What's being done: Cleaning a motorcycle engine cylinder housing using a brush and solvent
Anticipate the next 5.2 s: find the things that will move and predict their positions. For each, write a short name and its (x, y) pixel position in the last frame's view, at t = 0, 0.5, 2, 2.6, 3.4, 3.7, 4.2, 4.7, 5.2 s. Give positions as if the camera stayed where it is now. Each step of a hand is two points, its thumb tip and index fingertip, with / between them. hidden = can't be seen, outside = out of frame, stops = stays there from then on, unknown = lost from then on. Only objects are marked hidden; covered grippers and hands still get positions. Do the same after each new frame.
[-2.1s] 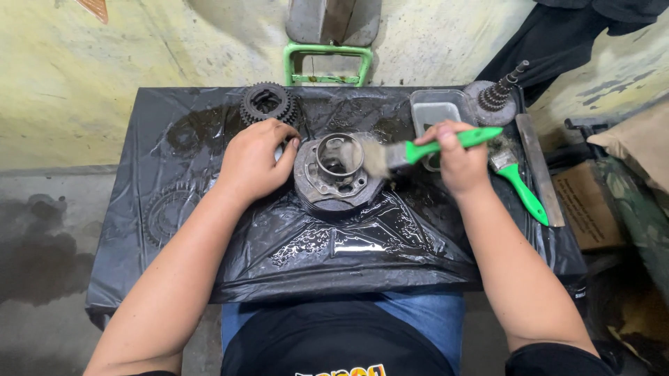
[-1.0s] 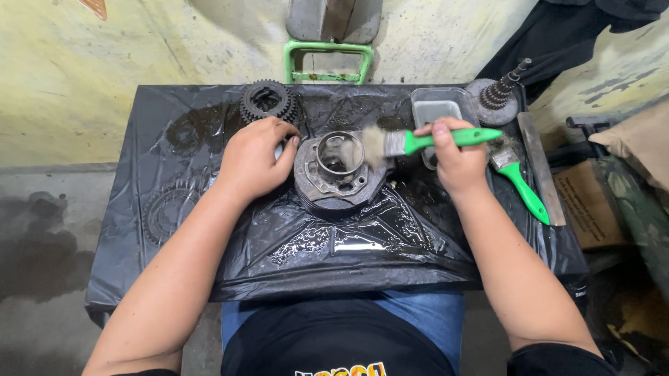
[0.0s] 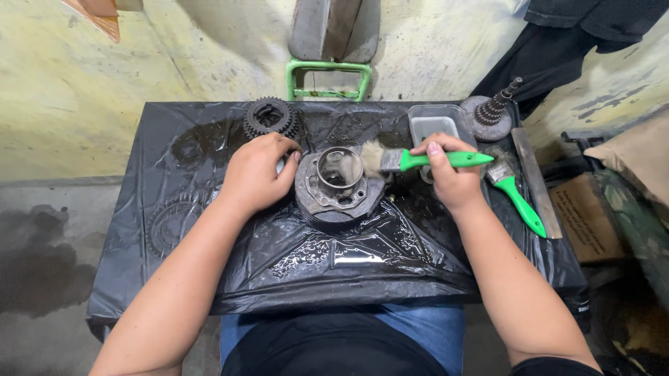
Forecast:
green-handled paintbrush: (425, 160) (429, 173) (429, 174) (426, 179) (428, 169) (425, 175) (430, 163) (429, 166) (424, 167)
right hand: (431, 142)/(419, 155) (433, 151)/(423, 168) (434, 147)/(422, 171) (430, 153)/(417, 174) (434, 145)/(420, 163) (427, 151)/(416, 169) (438, 141)/(426, 158) (437, 142)/(424, 161) (432, 145)/(420, 160)

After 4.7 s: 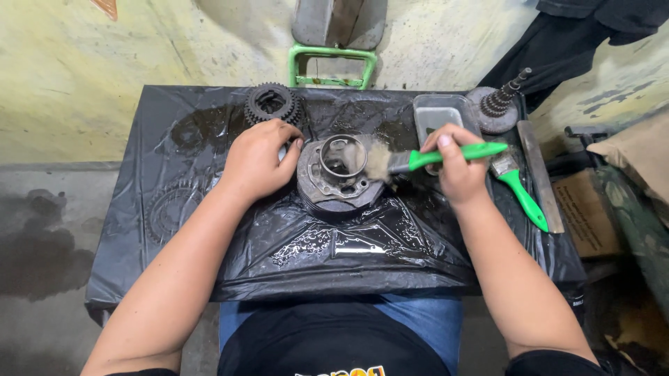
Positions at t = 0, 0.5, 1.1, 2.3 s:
green-handled paintbrush: (434, 157) (429, 158) (435, 145) (407, 133)
right hand: (444, 133)/(429, 152) (438, 135)/(425, 151) (444, 126)/(432, 138) (419, 137)/(405, 125)

